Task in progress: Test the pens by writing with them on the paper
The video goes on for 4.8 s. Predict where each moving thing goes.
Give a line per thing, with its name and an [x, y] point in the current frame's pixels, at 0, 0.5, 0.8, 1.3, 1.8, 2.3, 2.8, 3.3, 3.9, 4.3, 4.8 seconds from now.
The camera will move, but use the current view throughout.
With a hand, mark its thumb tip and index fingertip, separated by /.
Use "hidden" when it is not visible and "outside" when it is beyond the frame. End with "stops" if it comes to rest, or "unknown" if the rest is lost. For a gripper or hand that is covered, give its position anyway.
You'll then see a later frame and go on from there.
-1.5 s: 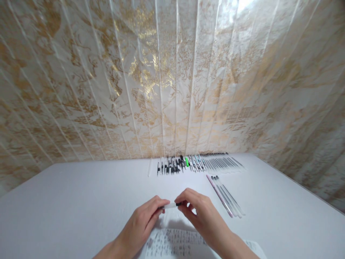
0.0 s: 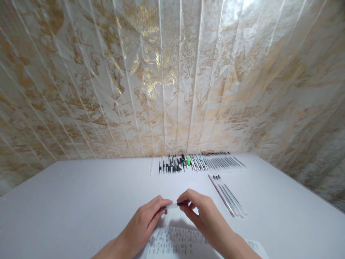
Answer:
clear pen with black end: [168, 206] [168, 209] [167, 209] [168, 210] [170, 213] [170, 211] [169, 209] [170, 212] [170, 211] [171, 210] [169, 208]
left hand: [163, 211]/[173, 207] [163, 212]/[173, 209] [163, 212]/[174, 209] [163, 214]/[173, 211] [165, 216]/[175, 214] [165, 214]/[174, 212] [164, 213]/[173, 210] [165, 214]/[175, 211] [164, 214]/[174, 211] stops
right hand: [183, 207]/[179, 208] [182, 209]/[179, 209] [182, 209]/[179, 210] [179, 208]/[183, 216] [179, 204]/[185, 219] [179, 202]/[188, 221] [179, 201]/[185, 213] [180, 201]/[187, 219] [179, 202]/[186, 216] [177, 203]/[188, 222] [177, 204]/[183, 214]

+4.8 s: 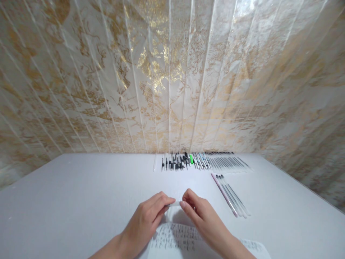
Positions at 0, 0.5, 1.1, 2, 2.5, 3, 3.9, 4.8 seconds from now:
clear pen with black end: [172, 204] [172, 204] [172, 218] outside [223, 228] [205, 228] [201, 228] [201, 228]
sheet of paper with handwriting: [197, 245] [197, 245] [197, 245] outside [195, 256] [186, 244] stops
left hand: [167, 208]/[176, 206] [166, 207]/[175, 205] [172, 219]/[174, 215] [150, 232]/[163, 231] [171, 243]/[170, 249] [166, 217]/[163, 224] stops
right hand: [180, 201]/[186, 211] [180, 200]/[189, 218] [170, 224]/[169, 218] [200, 257]/[196, 254] [197, 218]/[194, 222] [182, 226]/[188, 232] [180, 227]/[186, 234] [181, 229]/[187, 235]

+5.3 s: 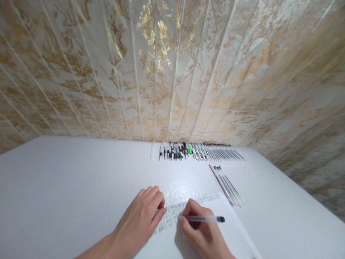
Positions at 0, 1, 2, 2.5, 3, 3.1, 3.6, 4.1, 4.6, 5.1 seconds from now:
clear pen with black end: [202, 219] [205, 231] [218, 188] [239, 190] stops
sheet of paper with handwriting: [186, 234] [186, 234] [194, 235] [193, 233] stops
clear pen with black end: [160, 153] [160, 153] [160, 153] [160, 153] [160, 153] [160, 153] [160, 154] [156, 168] [148, 190] [137, 192]
black ink refill: hidden hidden hidden hidden hidden hidden hidden hidden [170, 191] [161, 191]
left hand: [164, 206]/[161, 213] [163, 224]/[168, 190] outside/[190, 220] unknown
right hand: [183, 220]/[188, 225] [185, 223]/[181, 223] [218, 185]/[218, 198] [236, 178]/[238, 186] [237, 178]/[236, 183] [235, 179]/[235, 183] [237, 179]/[235, 182] [212, 191]/[205, 188] [181, 191]/[176, 192] [180, 187]/[175, 188]

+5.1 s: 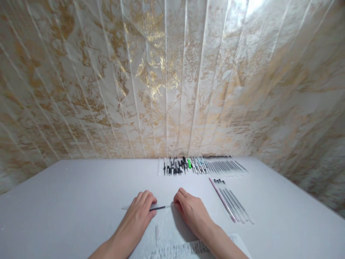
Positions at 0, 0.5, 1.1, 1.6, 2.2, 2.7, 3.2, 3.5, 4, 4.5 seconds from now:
clear pen with black end: [137, 208] [131, 200] [133, 202] [132, 202] [130, 204] [128, 201] [139, 215] [139, 210] stops
black ink refill: [161, 207] [171, 195] [170, 194] [169, 194] [161, 197] hidden hidden hidden hidden hidden
small black pen end cap: hidden hidden hidden hidden hidden [133, 218] [164, 213] [169, 205] [167, 209] [169, 208]
left hand: [153, 209]/[157, 208] [147, 198]/[148, 201] [149, 200]/[149, 203] [148, 199]/[149, 202] [153, 200]/[155, 202] [136, 207]/[137, 202] [159, 214]/[158, 218] [158, 208]/[166, 210] [160, 213]/[169, 215] [156, 209]/[165, 207]
right hand: [179, 203]/[175, 204] [193, 192]/[188, 195] [193, 192]/[187, 194] [192, 192]/[187, 194] [182, 195]/[178, 199] [176, 206]/[169, 195] [166, 220]/[160, 214] [168, 209]/[167, 208] [168, 213]/[165, 212] [169, 210]/[166, 211]

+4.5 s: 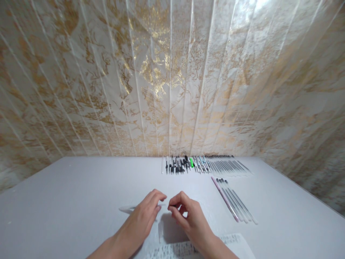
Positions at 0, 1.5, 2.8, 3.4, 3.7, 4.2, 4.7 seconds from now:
clear pen with black end: [142, 207] [148, 212] [165, 214] [165, 212] [166, 213] [165, 210] [165, 209]
small black pen end cap: [172, 206] [167, 212] hidden hidden hidden hidden hidden
left hand: [160, 207]/[169, 205] [159, 221]/[172, 191] [164, 216]/[170, 222] [162, 213]/[169, 215] [164, 212]/[170, 218] [161, 212]/[170, 212] [163, 212]/[171, 213]
right hand: [172, 208]/[170, 209] [168, 217]/[162, 215] [171, 204]/[179, 222] [169, 206]/[179, 229] [170, 205]/[176, 217] [168, 208]/[177, 223] [169, 206]/[173, 214]

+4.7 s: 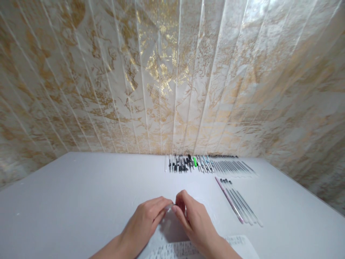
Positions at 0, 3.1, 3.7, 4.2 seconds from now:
clear pen with black end: [169, 207] outside stops
clear pen cap: hidden [167, 248] [160, 246] [160, 248]
left hand: [167, 211]/[175, 212] [166, 238]/[177, 234] [172, 242]/[177, 244] [174, 246]/[178, 248]
right hand: [173, 205]/[177, 213] outside stops

